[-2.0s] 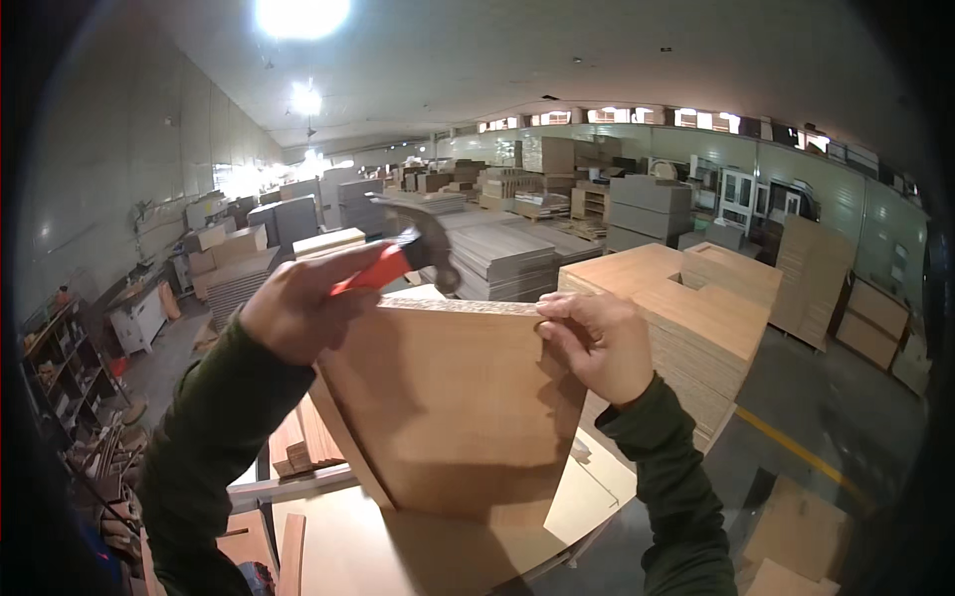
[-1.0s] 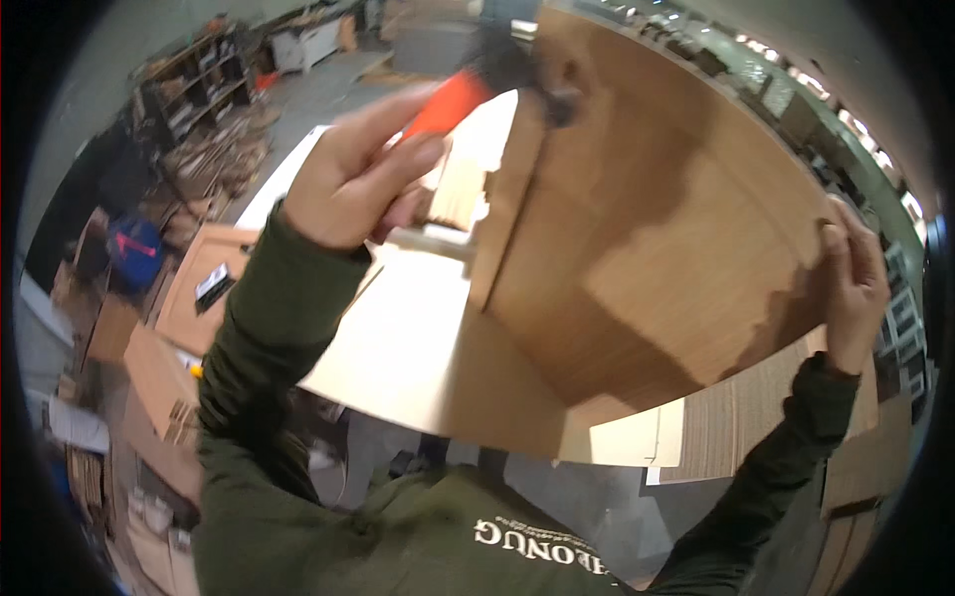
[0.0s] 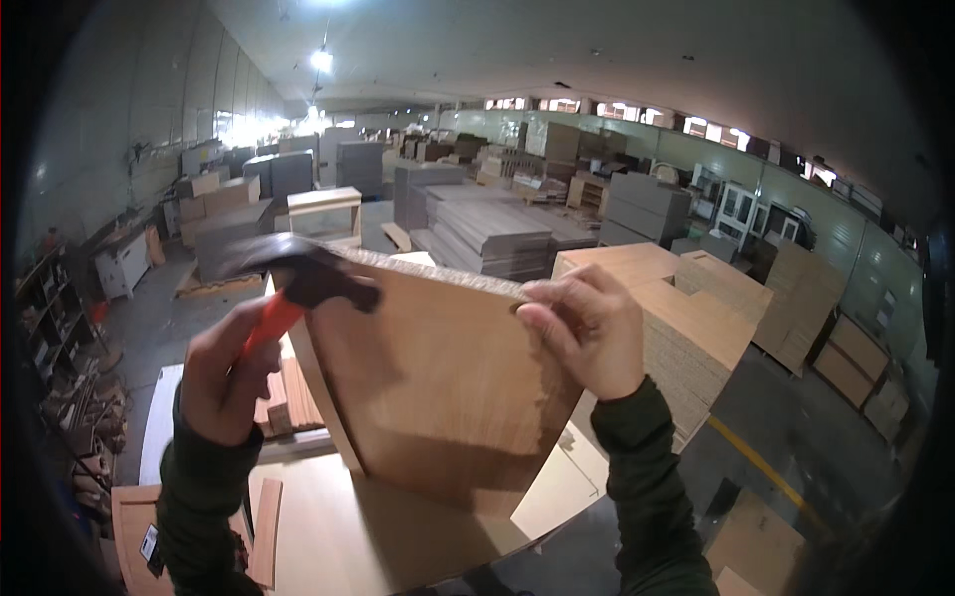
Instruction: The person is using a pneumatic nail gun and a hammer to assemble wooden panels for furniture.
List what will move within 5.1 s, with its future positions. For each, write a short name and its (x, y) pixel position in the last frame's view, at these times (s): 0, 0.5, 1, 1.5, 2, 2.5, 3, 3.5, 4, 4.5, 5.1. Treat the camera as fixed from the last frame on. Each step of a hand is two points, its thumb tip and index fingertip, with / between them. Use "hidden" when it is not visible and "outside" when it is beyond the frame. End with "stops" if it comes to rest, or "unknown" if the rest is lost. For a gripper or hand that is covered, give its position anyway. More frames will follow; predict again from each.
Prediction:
claw hammer with orange and black handle: (269, 325) (487, 246) (516, 214) (348, 278) (210, 567) (195, 579) stops
large wooden door panel: (433, 387) (449, 391) (452, 391) (430, 384) (463, 420) (470, 498) (428, 525) (440, 499) (448, 501) (446, 502) (457, 504)
left hand: (263, 343)/(280, 306) (441, 267)/(467, 226) (476, 223)/(496, 188) (359, 270)/(383, 213) (218, 569)/(203, 555) (324, 541)/(305, 532) (318, 567)/(288, 557) (334, 559)/(311, 557) (333, 564)/(315, 560) (353, 565)/(326, 549) (362, 538)/(340, 523)
right hand: (532, 312)/(541, 297) (522, 321)/(569, 277) (528, 323)/(582, 284) (525, 299)/(525, 283) (597, 300)/(604, 285) (632, 484)/(635, 479) (564, 536)/(577, 521) (563, 528)/(566, 495) (574, 520)/(575, 493) (546, 464)/(574, 428) (555, 452)/(577, 425)

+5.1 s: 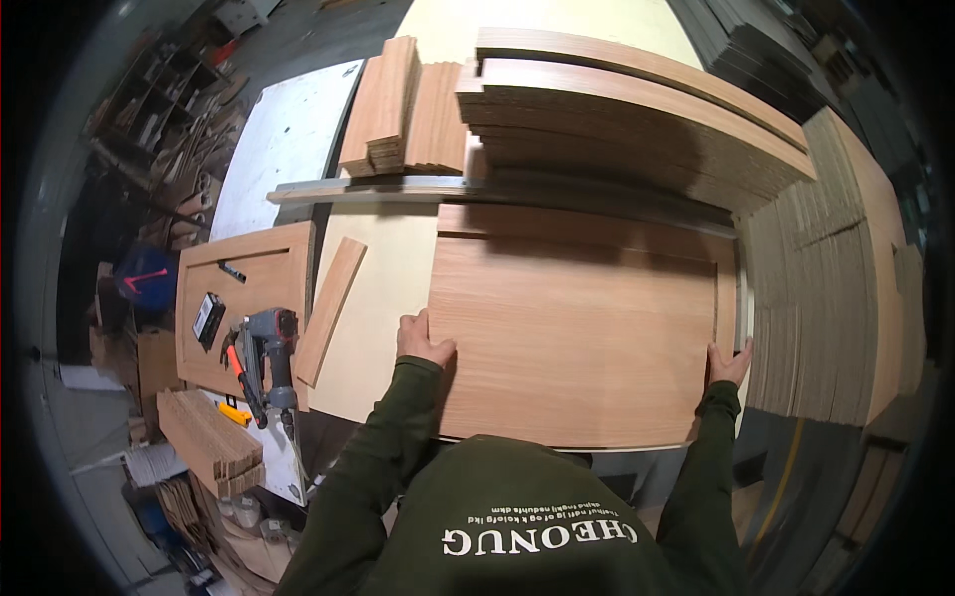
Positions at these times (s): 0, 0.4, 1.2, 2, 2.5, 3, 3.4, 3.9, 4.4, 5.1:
claw hammer with orange and black handle: (237, 367) (237, 367) (237, 367) (237, 367) (237, 367) (254, 355) (384, 340) (401, 332) (395, 340) (411, 326)
large wooden door panel: (582, 328) (566, 329) (600, 304) (572, 314) stops
left hand: (449, 342)/(432, 311) (427, 345)/(414, 307) (411, 319)/(394, 286) (309, 362)/(287, 345) (283, 370)/(263, 360) (282, 387)/(267, 367) (403, 347)/(404, 332) (421, 339)/(416, 323) (414, 342)/(427, 330) (427, 325)/(440, 324)
right hand: (713, 346)/(751, 337) (699, 346)/(740, 335) (701, 349)/(748, 342) (698, 342)/(724, 320) (542, 321)/(552, 278) (525, 321)/(542, 271) (492, 341)/(501, 277) unknown

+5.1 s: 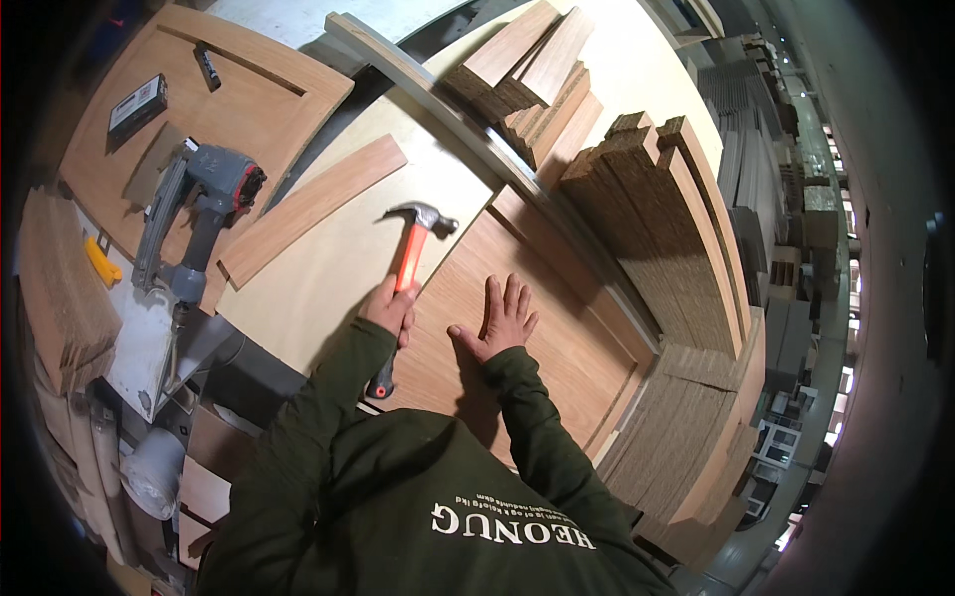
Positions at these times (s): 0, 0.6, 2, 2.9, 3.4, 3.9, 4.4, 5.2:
claw hammer with orange and black handle: (403, 285) (441, 234) (419, 229) stops
short wooden strip: (310, 209) (310, 209) (459, 273) (474, 264) (472, 258) stops
left hand: (412, 288)/(417, 290) (449, 239)/(447, 249) (431, 303)/(420, 260) (454, 305)/(439, 254) (457, 309)/(444, 256) stops

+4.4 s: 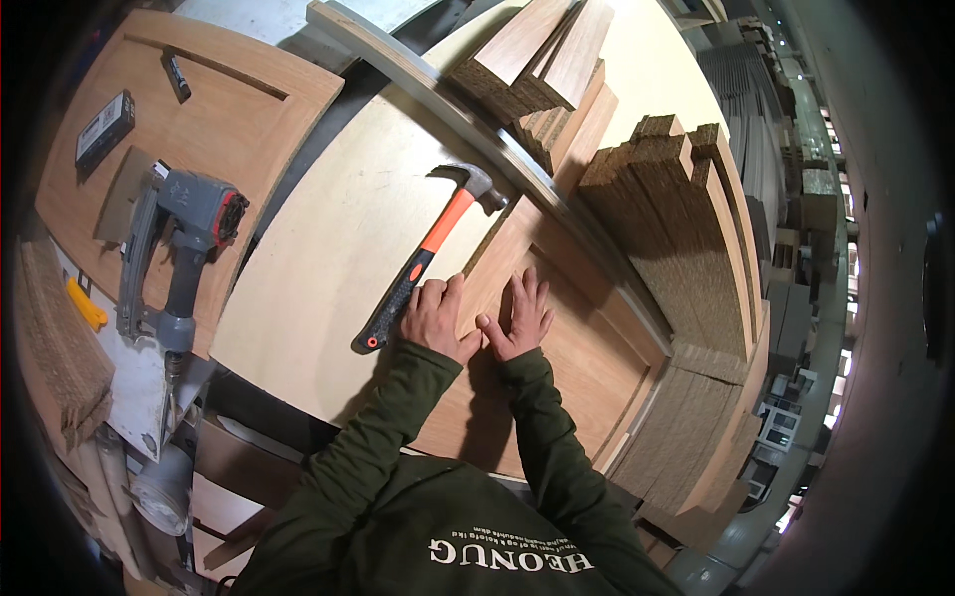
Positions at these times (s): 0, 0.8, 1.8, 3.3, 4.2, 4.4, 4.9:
short wooden strip: (486, 276) (487, 276) (453, 325) (466, 303) stops
gray pneumatic nail gun: (182, 238) (182, 238) (182, 238) (182, 238) (182, 238) (175, 229) (221, 145)
left hand: (471, 332)/(459, 277) (474, 331)/(460, 275) (406, 413)/(397, 377) (445, 389)/(432, 335) (413, 264)/(394, 230) (195, 273)/(159, 229) (229, 213)/(224, 189)

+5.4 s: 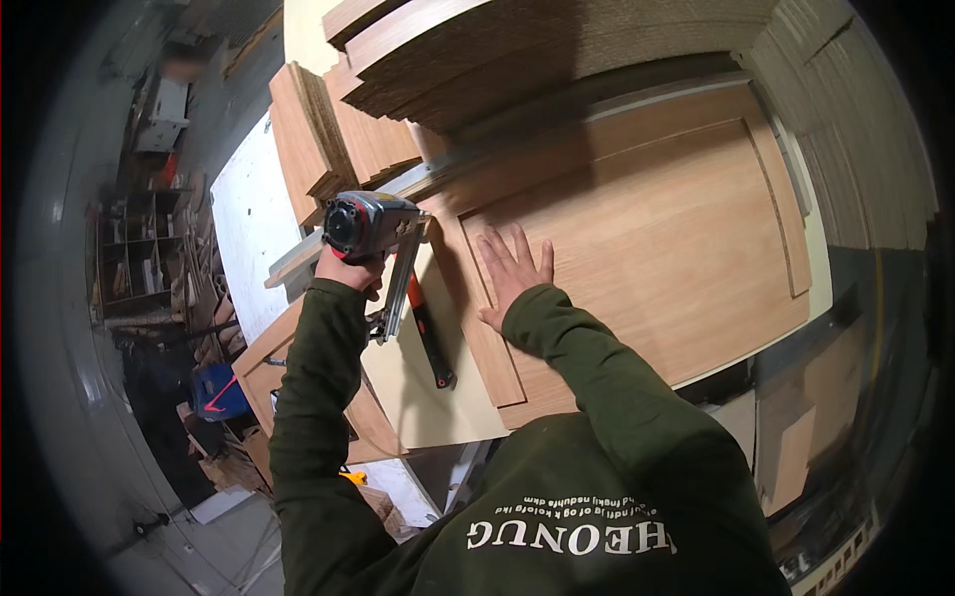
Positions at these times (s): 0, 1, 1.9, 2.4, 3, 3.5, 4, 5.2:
gray pneumatic nail gun: (373, 238) (381, 244) (363, 253) (375, 247) (424, 326) (430, 325) (404, 323) (466, 427)
left hand: (378, 260)/(382, 240) (390, 271)/(393, 253) (375, 279)/(376, 262) (387, 269)/(390, 251) (430, 352)/(429, 325) (431, 355)/(432, 325) (401, 354)/(406, 317) (469, 440)/(472, 421)

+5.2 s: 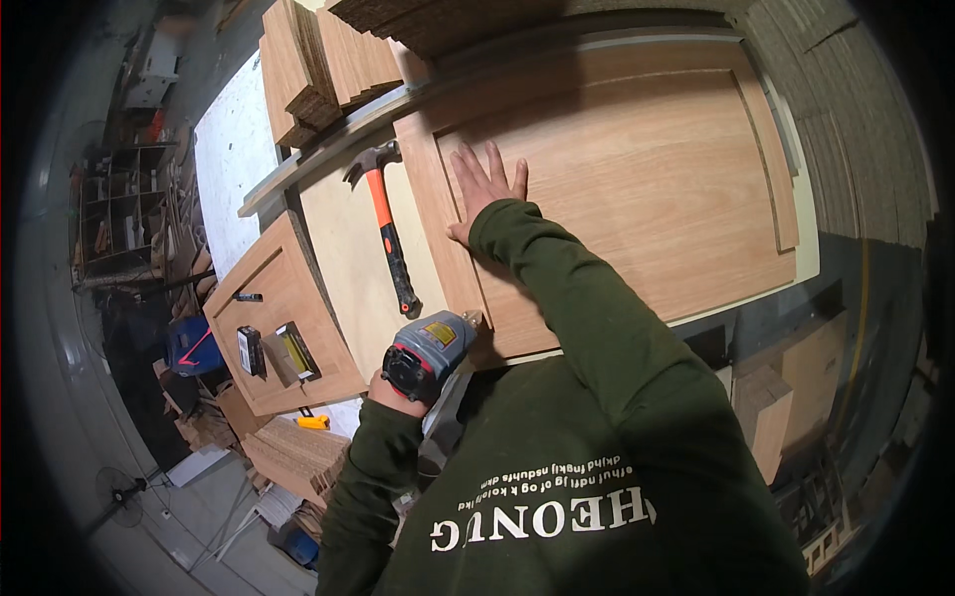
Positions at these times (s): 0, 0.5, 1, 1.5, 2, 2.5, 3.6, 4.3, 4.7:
gray pneumatic nail gun: (430, 358) (408, 373) (380, 357) (378, 276) (375, 283) (366, 295) stops
long wooden strip: hidden hidden outside outside outside (635, 290) (644, 286) (634, 283) (632, 277)
left hand: (432, 372)/(436, 351) (416, 391)/(419, 356) (390, 377)/(396, 340) (411, 292)/(362, 270) (392, 288)/(331, 269) (423, 325)/(413, 298) (431, 331)/(424, 324) (458, 326)/(444, 314) (457, 322)/(445, 310)

